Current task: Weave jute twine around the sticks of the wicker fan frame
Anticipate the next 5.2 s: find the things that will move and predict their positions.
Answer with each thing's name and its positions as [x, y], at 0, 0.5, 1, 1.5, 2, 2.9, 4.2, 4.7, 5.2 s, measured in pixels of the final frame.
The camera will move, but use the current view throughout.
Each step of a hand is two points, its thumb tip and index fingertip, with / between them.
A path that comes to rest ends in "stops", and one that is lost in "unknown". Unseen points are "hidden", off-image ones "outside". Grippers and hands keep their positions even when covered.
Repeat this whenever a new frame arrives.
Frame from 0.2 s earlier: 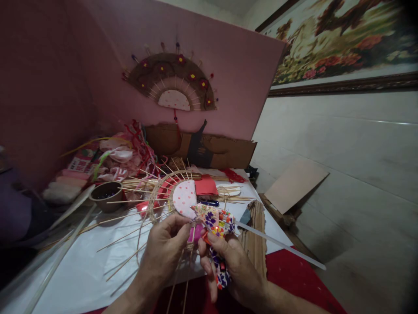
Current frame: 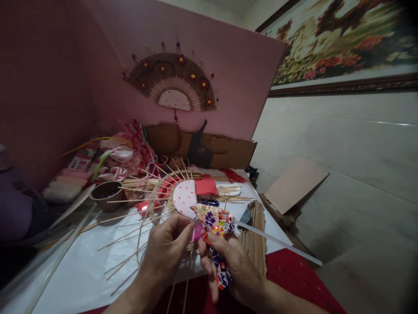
wicker fan frame with pink dotted center: [173, 206] [173, 207] [172, 204] [171, 206] [170, 206] [170, 209] [169, 213] [173, 209] [171, 208]
floral hot glue gun: [217, 227] [218, 225] [217, 225] [215, 225] [215, 225] [218, 228] [190, 276] [235, 211] [275, 221]
jute twine: [142, 235] [141, 237] [142, 232] [139, 234] [138, 236] [138, 236] [145, 275] [139, 259] [135, 245]
left hand: [197, 226]/[196, 230] [195, 221]/[195, 223] [194, 219]/[187, 229] [191, 224]/[185, 229] [196, 218]/[190, 236] [177, 213]/[171, 234] [176, 208]/[163, 227] [185, 212]/[179, 223] [193, 225]/[193, 235]
right hand: [211, 230]/[196, 243] [212, 228]/[201, 246] [211, 230]/[200, 250] [209, 229]/[197, 246] [209, 231]/[196, 246] [223, 232]/[206, 246] [201, 267]/[193, 250] [226, 213]/[223, 229] [268, 231]/[265, 229]

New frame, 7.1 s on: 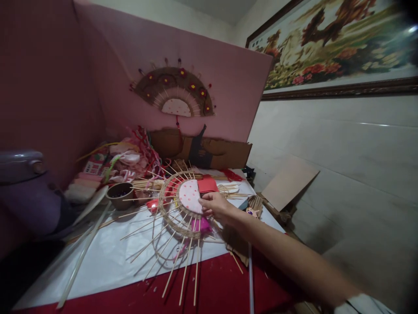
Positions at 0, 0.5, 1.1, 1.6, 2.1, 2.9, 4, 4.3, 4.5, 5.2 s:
wicker fan frame with pink dotted center: [181, 205] [182, 204] [183, 203] [183, 203] [183, 203] [189, 208] [188, 209] stops
floral hot glue gun: [253, 214] [253, 214] [256, 221] [255, 222] [266, 214] [225, 228] [223, 248] [220, 245] [219, 241] [214, 236]
jute twine: [161, 256] [159, 243] [157, 229] [160, 242] [167, 248] [177, 264] [181, 267] stops

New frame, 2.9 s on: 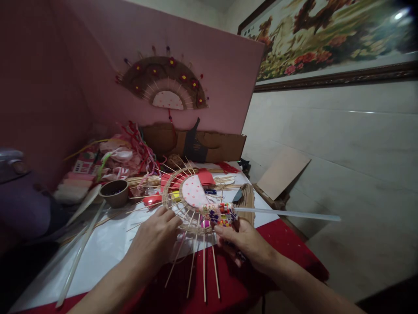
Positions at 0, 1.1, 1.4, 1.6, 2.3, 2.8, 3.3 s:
floral hot glue gun: [222, 218] [221, 237] [218, 234] [217, 231] [212, 226] [210, 224] [208, 223]
left hand: [177, 229]/[180, 232] [188, 229]/[184, 233] [186, 227]/[186, 232] stops
right hand: [215, 226]/[219, 245] [215, 248]/[218, 262] [211, 246]/[206, 247] [210, 242]/[211, 256] [206, 237]/[212, 248] [204, 235]/[219, 253] [202, 233]/[221, 254]

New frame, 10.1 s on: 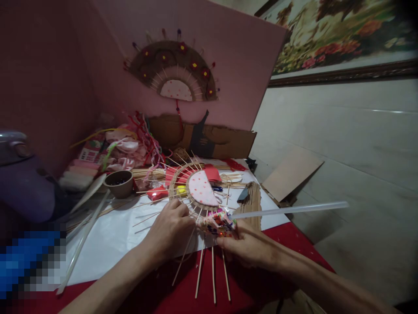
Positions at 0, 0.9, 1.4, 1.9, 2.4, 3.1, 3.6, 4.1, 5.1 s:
floral hot glue gun: [221, 225] [209, 219] [208, 218] [208, 218] [208, 218] [210, 216] [231, 205] [255, 205] [255, 212]
left hand: [194, 223]/[194, 229] [194, 222]/[196, 228] [194, 221]/[196, 228] [195, 222]/[197, 228] [195, 222]/[199, 228] [195, 222]/[198, 228] [192, 222]/[192, 232] [184, 213]/[185, 218] [178, 217]/[178, 213]
right hand: [217, 240]/[225, 252] [211, 234]/[225, 248] [210, 231]/[225, 249] [208, 231]/[225, 250] [211, 232]/[226, 250] [212, 230]/[224, 244] [226, 215]/[233, 231] [255, 211]/[250, 205] [201, 232]/[198, 227]

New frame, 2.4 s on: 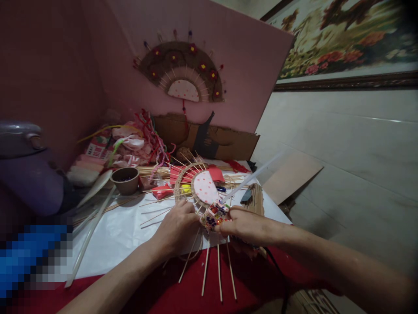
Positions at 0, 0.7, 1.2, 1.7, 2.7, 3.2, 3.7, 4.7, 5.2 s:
floral hot glue gun: [216, 216] [218, 215] [239, 205] [260, 206] [261, 213] stops
left hand: [202, 220]/[205, 226] [201, 220]/[204, 226] [199, 220]/[198, 230] [191, 211]/[193, 216] [184, 215]/[185, 211] [183, 223]/[196, 222] [187, 224]/[197, 226] [186, 225]/[197, 227] [184, 224]/[198, 222]
right hand: [218, 230]/[235, 248] [220, 228]/[233, 242] [234, 213]/[241, 229] [260, 212]/[254, 206] [207, 230]/[204, 225] [208, 230]/[204, 232] [214, 232]/[203, 233] [212, 233]/[204, 233] [208, 229]/[204, 230]

